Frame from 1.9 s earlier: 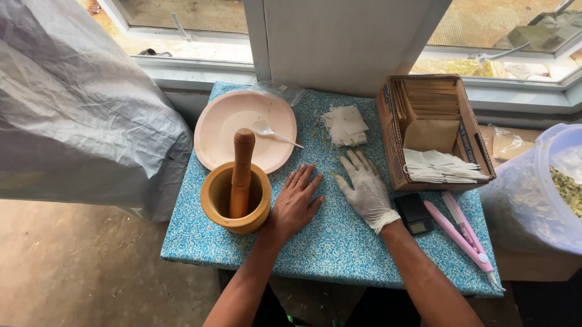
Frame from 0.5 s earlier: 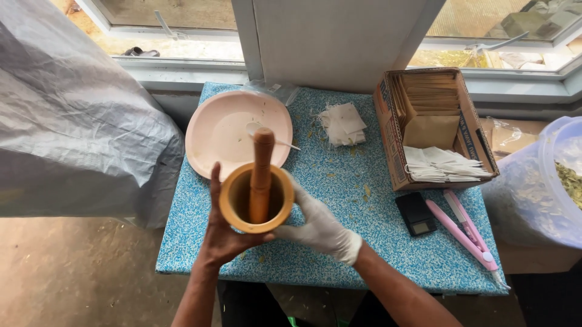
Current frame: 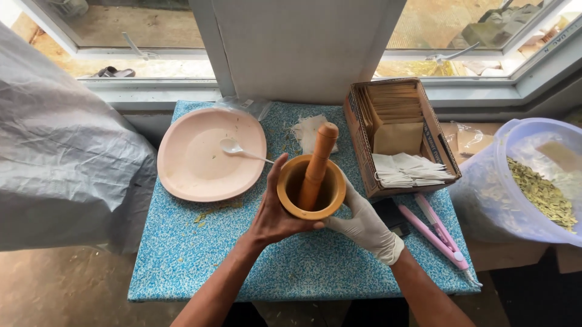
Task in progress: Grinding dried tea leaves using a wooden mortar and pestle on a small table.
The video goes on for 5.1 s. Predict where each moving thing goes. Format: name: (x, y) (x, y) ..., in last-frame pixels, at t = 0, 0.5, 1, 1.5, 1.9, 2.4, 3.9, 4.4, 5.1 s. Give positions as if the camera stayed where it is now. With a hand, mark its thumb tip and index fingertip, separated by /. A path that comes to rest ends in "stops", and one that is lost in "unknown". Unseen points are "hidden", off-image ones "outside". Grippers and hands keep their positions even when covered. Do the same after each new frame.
wooden pestle: (317, 166) (322, 168) (317, 168) (299, 170) (292, 172) (291, 176) (288, 175) stops
left hand: (324, 223)/(284, 150) (321, 230)/(282, 155) (307, 224)/(288, 158) (307, 187)/(312, 165) (317, 175)/(323, 167) (315, 181)/(322, 174) (311, 179)/(320, 171) (313, 181)/(321, 171) (310, 179)/(315, 175)
right hand: (309, 224)/(330, 164) (334, 224)/(349, 158) (310, 154)/(315, 130) (290, 163)/(279, 128) (326, 154)/(320, 123) (539, 162)/(544, 149) (514, 161)/(516, 147) (469, 185)/(487, 149) (509, 178)/(528, 145)

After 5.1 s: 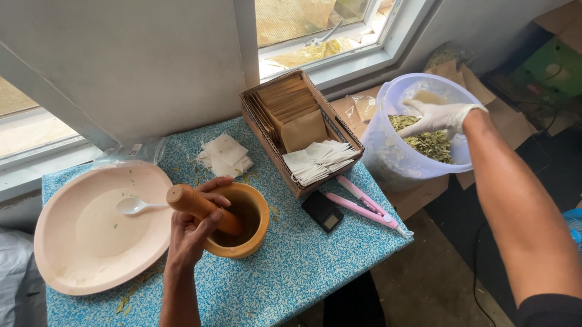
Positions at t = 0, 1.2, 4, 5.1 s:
wooden pestle: (205, 209) (204, 206) (202, 192) (203, 180)
handful of dried tea leaves: hidden hidden (403, 80) (236, 201)
left hand: (220, 212)/(226, 205) (223, 207)/(224, 200) (214, 194)/(226, 185) (205, 182)/(215, 182)
right hand: (398, 135)/(404, 100) (417, 127)/(413, 115) (382, 84)/(370, 78) (227, 215)/(225, 190)

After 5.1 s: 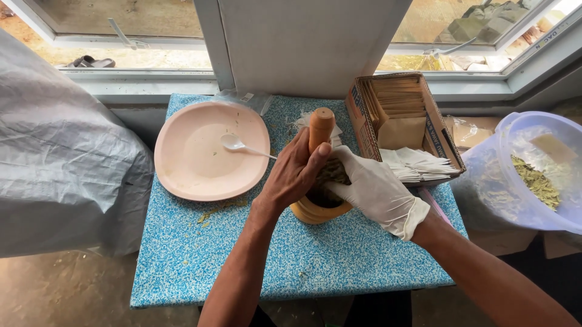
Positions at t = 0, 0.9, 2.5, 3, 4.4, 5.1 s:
wooden mortar: (320, 195) (320, 195) (320, 195) (320, 195) (338, 204) (338, 204)
wooden pestle: (319, 145) (302, 146) (208, 150) (211, 153) (216, 152) (216, 152)
handful of dried tea leaves: (331, 175) (343, 204) stops
left hand: (327, 146)/(323, 151) (313, 138)/(320, 138) (221, 140)/(196, 130) (215, 131)/(181, 115) (345, 243)/(320, 166) (347, 244)/(324, 171)
right hand: (323, 185)/(325, 162) (335, 165)/(318, 137) (529, 190)/(528, 161) (499, 185)/(497, 176) (529, 174)/(533, 166) (540, 172)/(540, 162)

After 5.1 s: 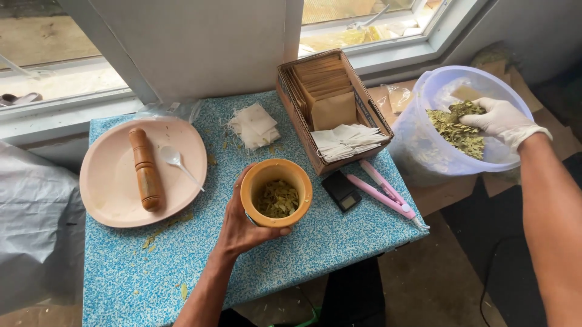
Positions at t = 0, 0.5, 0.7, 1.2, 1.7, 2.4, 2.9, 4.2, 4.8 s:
handful of dried tea leaves: (467, 113) (466, 110) (474, 101) (384, 91) (268, 184) (272, 196) stops
left hand: (287, 230)/(254, 164) (288, 231)/(257, 166) (287, 233)/(253, 166) (282, 233)/(242, 164) (279, 233)/(235, 162) (285, 237)/(241, 161) (286, 233)/(242, 160) (279, 231)/(251, 171) (279, 233)/(250, 172)
right hand: (461, 120)/(461, 111) (460, 119)/(464, 110) (466, 106)/(469, 95) (383, 99)/(379, 76) (269, 182)/(260, 174) (278, 196)/(269, 183) (278, 197)/(265, 181) (453, 133)/(445, 111) (443, 137)/(445, 134)

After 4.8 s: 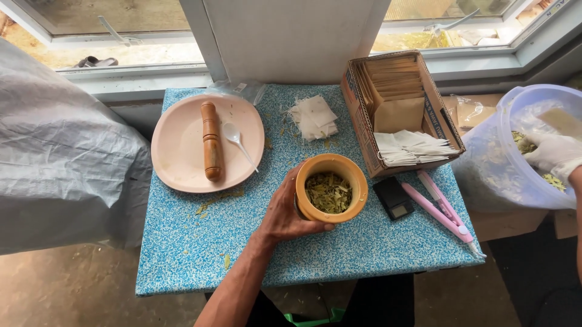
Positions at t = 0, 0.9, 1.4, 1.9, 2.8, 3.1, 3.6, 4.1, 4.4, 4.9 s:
handful of dried tea leaves: hidden (526, 140) (550, 141) (555, 105) (316, 190) (321, 185) stops
right hand: (515, 161)/(518, 158) (515, 153)/(517, 149) (538, 143)/(539, 134) (537, 106)/(540, 93) (334, 196)/(330, 188) (330, 196)/(317, 183) (340, 196)/(337, 204) (361, 192)/(358, 139) (343, 248)/(347, 190) (320, 244)/(310, 188)

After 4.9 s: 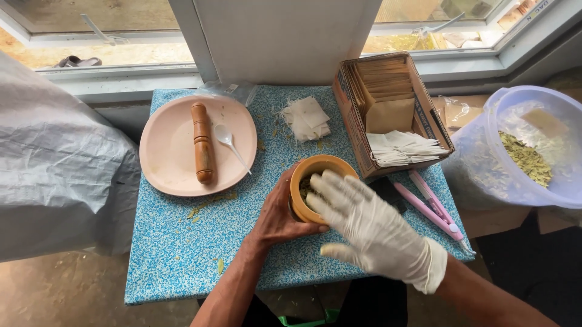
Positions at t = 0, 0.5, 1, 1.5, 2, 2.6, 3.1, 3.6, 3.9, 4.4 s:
right hand: (318, 251)/(307, 195) (345, 226)/(327, 184) (351, 217)/(352, 170) (342, 257)/(326, 208) (331, 205)/(322, 150) (333, 202)/(313, 165) (325, 218)/(327, 205) (338, 163)/(330, 158) (323, 166)/(315, 160) (217, 133)/(203, 136)

